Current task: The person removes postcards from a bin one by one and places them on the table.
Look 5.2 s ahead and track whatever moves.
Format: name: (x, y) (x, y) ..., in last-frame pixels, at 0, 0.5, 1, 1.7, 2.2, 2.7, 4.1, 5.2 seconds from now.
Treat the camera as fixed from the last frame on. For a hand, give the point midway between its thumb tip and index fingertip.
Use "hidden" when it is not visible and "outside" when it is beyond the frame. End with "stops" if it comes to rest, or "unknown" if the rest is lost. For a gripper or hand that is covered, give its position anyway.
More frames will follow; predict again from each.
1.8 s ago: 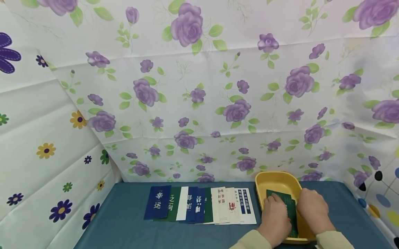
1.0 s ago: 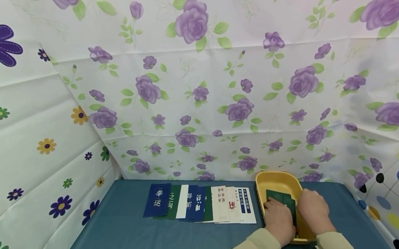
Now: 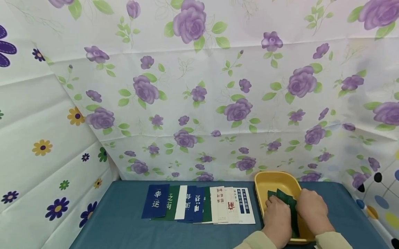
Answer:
green postcard with small white text: (287, 209) (287, 206) (285, 204) (270, 189) (241, 180) (209, 178) (150, 195) (150, 200)
left hand: (276, 208) (278, 205) (276, 201) (258, 183) (229, 174) (198, 173) (139, 190) (139, 198)

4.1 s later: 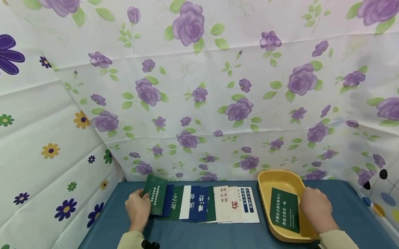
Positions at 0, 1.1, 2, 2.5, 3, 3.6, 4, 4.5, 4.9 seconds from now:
left hand: (144, 190) (144, 198) (213, 172) (262, 182) (284, 193) (283, 198) (281, 203) (281, 208) (281, 209)

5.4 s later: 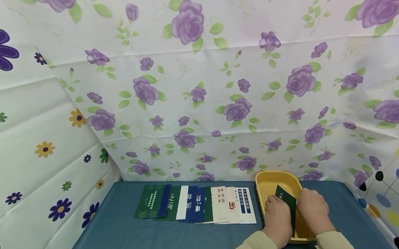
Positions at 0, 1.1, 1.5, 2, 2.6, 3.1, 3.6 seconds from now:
green postcard with two lines of white text: (286, 207) (244, 188) (197, 181) (156, 188) (135, 195) (139, 200) (138, 201)
left hand: (275, 204) (233, 180) (187, 175) (146, 184) (125, 192) (128, 195) (128, 198)

